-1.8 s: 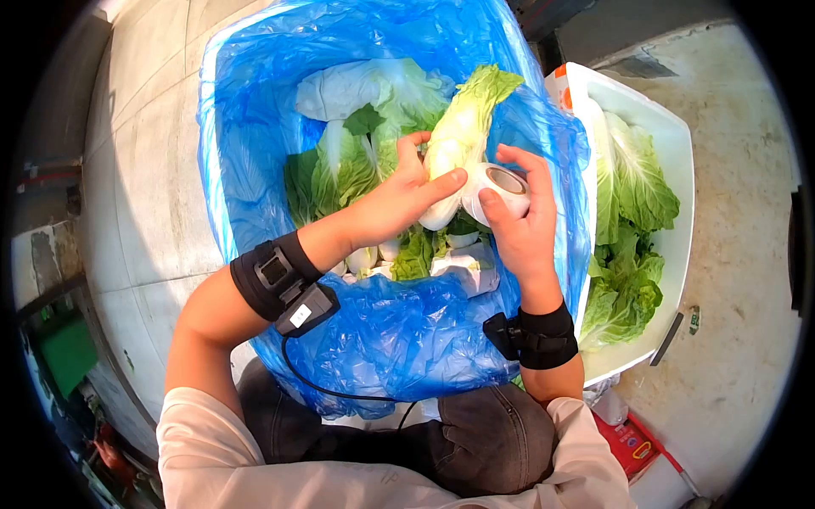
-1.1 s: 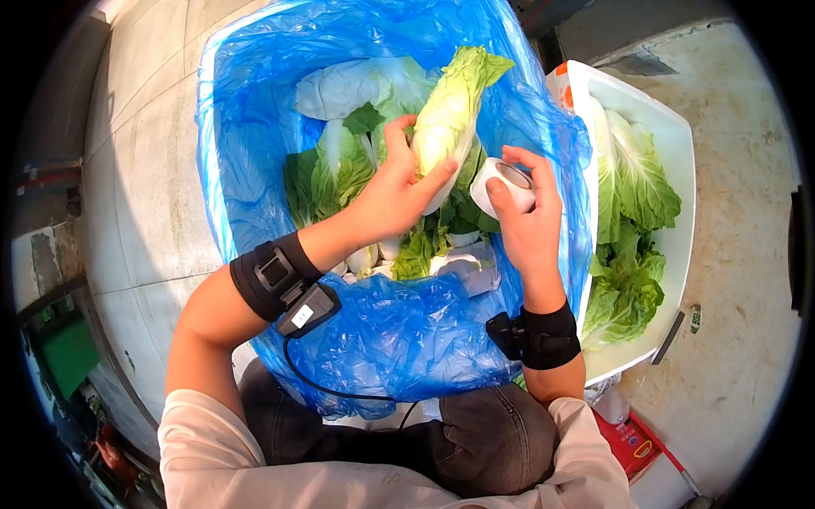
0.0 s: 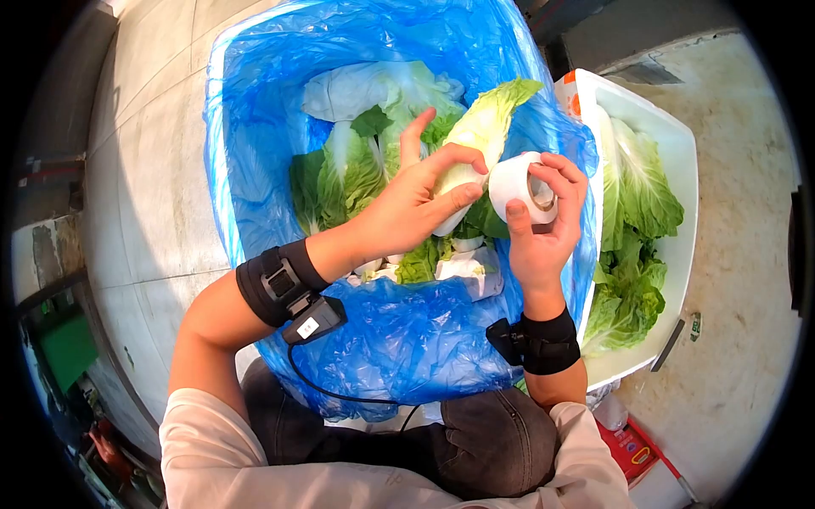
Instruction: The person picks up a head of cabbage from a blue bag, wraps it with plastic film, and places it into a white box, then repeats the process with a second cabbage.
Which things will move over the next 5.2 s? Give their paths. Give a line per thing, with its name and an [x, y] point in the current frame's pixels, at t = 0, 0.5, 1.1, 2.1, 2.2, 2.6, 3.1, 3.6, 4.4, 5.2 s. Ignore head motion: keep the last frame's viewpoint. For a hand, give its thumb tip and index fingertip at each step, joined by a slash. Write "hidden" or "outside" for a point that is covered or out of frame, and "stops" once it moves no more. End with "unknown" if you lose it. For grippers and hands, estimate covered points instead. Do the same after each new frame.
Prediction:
pale green napa cabbage: [476, 146] [470, 145] [476, 142] [477, 138] [478, 138] [479, 143] [469, 130] [481, 140] [488, 133] [487, 124]
roll of plastic film: [523, 188] [513, 191] [519, 193] [517, 191] [518, 192] [520, 192] [512, 180] [513, 191] [505, 196] [505, 197]
left hand: [479, 192]/[485, 169] [472, 188]/[476, 173] [475, 186]/[477, 172] [470, 180]/[473, 171] [475, 187]/[474, 171] [476, 186]/[479, 165] [461, 167]/[461, 158] [459, 169]/[456, 164] [443, 145]/[437, 146] [438, 140]/[439, 131]
right hand: [503, 195]/[531, 163] [469, 205]/[499, 180] [481, 207]/[514, 182] [477, 204]/[509, 181] [478, 204]/[510, 181] [479, 204]/[509, 181] [484, 193]/[514, 173] [490, 183]/[512, 180] [481, 194]/[504, 188] [484, 198]/[503, 190]

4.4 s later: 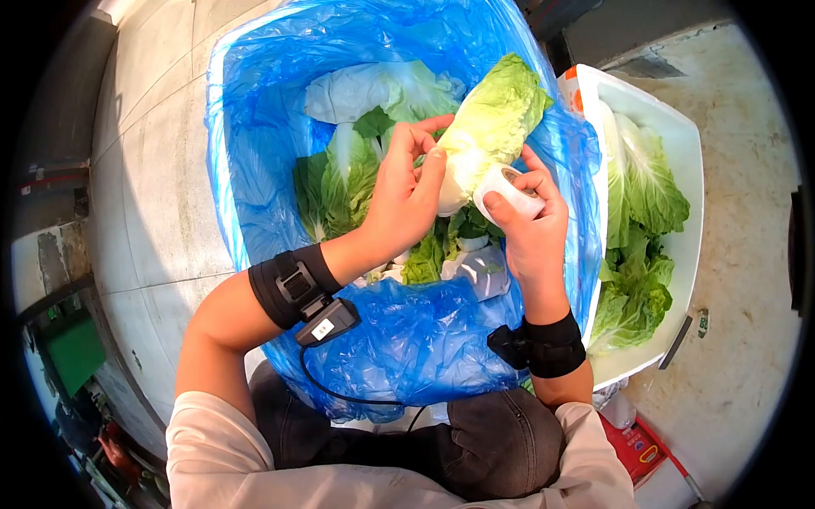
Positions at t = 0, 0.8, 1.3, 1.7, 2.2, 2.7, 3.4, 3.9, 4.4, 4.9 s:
pale green napa cabbage: [489, 131] [488, 122] [498, 123] [499, 123] [499, 128] [493, 124] [512, 138] [519, 141] [515, 148] [480, 120]
roll of plastic film: [508, 195] [507, 196] [516, 196] [513, 197] [519, 198] [518, 194] [535, 196] [531, 197] [533, 204] [524, 197]
left hand: [444, 145]/[438, 146] [438, 140]/[439, 131] [458, 167]/[458, 137] [458, 164]/[454, 139] [479, 207]/[462, 144] [469, 196]/[453, 131] [485, 206]/[473, 140] [484, 202]/[475, 137] [495, 204]/[476, 164] [459, 132]/[472, 135]
right hand: [483, 194]/[507, 186] [486, 197]/[506, 189] [502, 192]/[519, 193] [494, 193]/[520, 197] [507, 187]/[523, 200] [504, 186]/[524, 197] [521, 175]/[525, 183] [522, 172]/[513, 154] [503, 188]/[516, 151] [501, 201]/[519, 166]

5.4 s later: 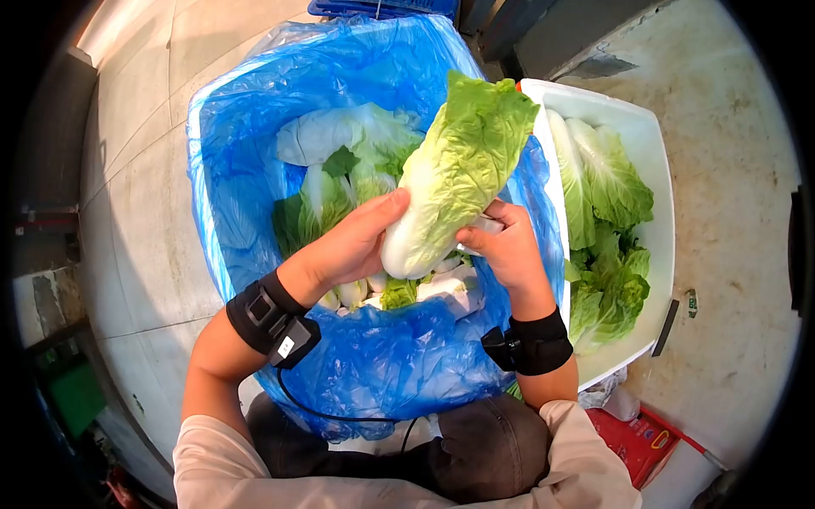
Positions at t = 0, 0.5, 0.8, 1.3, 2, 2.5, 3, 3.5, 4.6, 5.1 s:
pale green napa cabbage: [455, 172] [447, 158] [428, 157] [407, 147] [438, 180] [448, 187] [431, 156] [449, 170] [452, 174] [430, 160]
roll of plastic film: [481, 232] [472, 224] [475, 209] [481, 203] [473, 223] [473, 228] [472, 210] [474, 221] [469, 221] [477, 196]
left hand: [401, 185]/[440, 191] [423, 193]/[428, 171] [398, 170]/[427, 165] [415, 190]/[420, 163] [412, 222]/[441, 201] [417, 212]/[434, 189] [415, 193]/[417, 166] [406, 191]/[427, 167] [434, 245]/[428, 175] [413, 198]/[419, 162]
right hand: [450, 229]/[452, 193] [446, 217]/[452, 193] [463, 215]/[469, 189] [452, 216]/[486, 211] [439, 240]/[468, 219] [437, 245]/[464, 215] [449, 220]/[474, 212] [452, 223]/[468, 213] [440, 233]/[459, 207] [460, 213]/[478, 198]

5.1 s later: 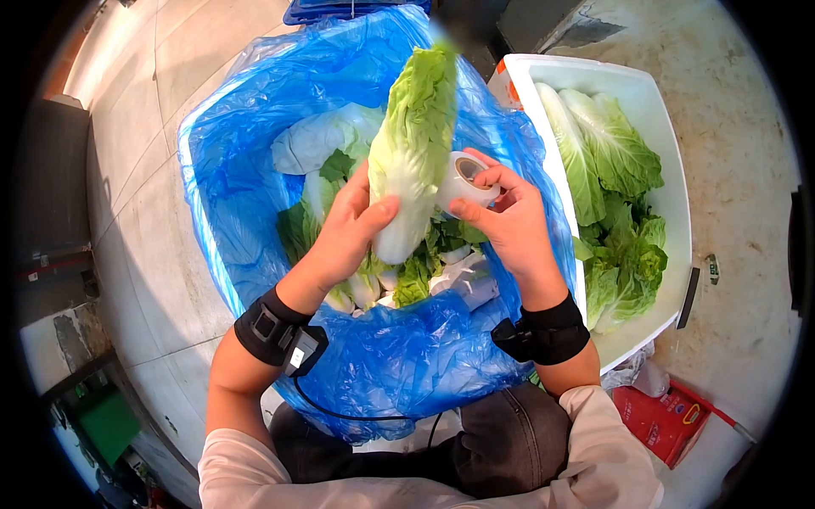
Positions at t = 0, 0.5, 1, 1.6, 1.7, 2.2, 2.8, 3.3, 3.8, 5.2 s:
pale green napa cabbage: [411, 153] [435, 159] [418, 144] [437, 152] [436, 150] [429, 153] [426, 141] [433, 148] [435, 155] [411, 167]
roll of plastic film: [467, 182] [475, 203] [466, 196] [469, 202] [469, 201] [465, 194] [467, 201] [466, 207] [466, 209] [453, 211]
left hand: [397, 194]/[403, 156] [398, 183]/[413, 154] [391, 178]/[397, 149] [430, 227]/[418, 158] [429, 224]/[414, 154] [402, 189]/[398, 148] [374, 167]/[410, 165] [360, 164]/[406, 163] [381, 172]/[404, 165] [396, 220]/[434, 187]
right hand: [452, 203]/[470, 184] [457, 200]/[465, 181] [460, 203]/[469, 188] [439, 209]/[468, 200] [440, 208]/[464, 198] [445, 198]/[468, 197] [448, 197]/[463, 197] [447, 200]/[454, 198] [440, 205]/[459, 208] [439, 223]/[438, 187]

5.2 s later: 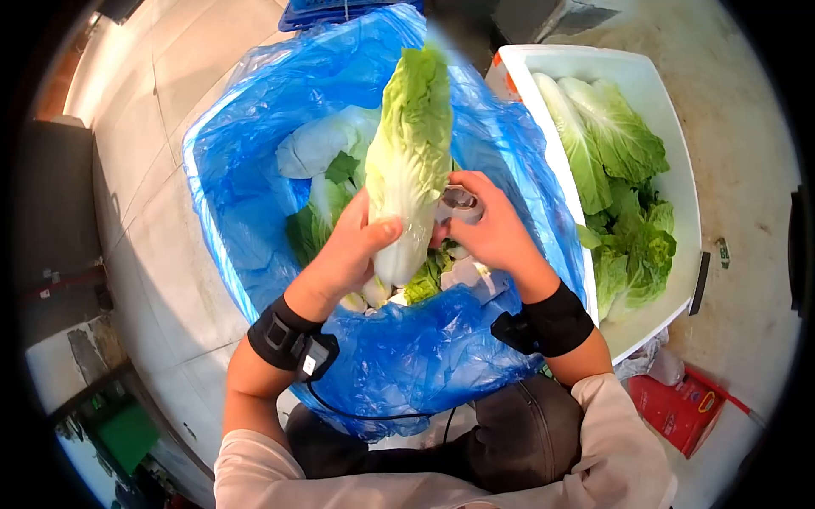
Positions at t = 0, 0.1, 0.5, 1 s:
pale green napa cabbage: [410, 165] [408, 153] [378, 152] [462, 207]
roll of plastic film: [457, 206] [462, 207] [465, 235] [475, 256]
left hand: [397, 218]/[435, 183] [408, 211]/[423, 162] [408, 199]/[411, 163] [451, 296]/[437, 174]
right hand: [444, 219]/[441, 183] [455, 209]/[441, 177] [440, 234]/[432, 192] [441, 274]/[456, 217]

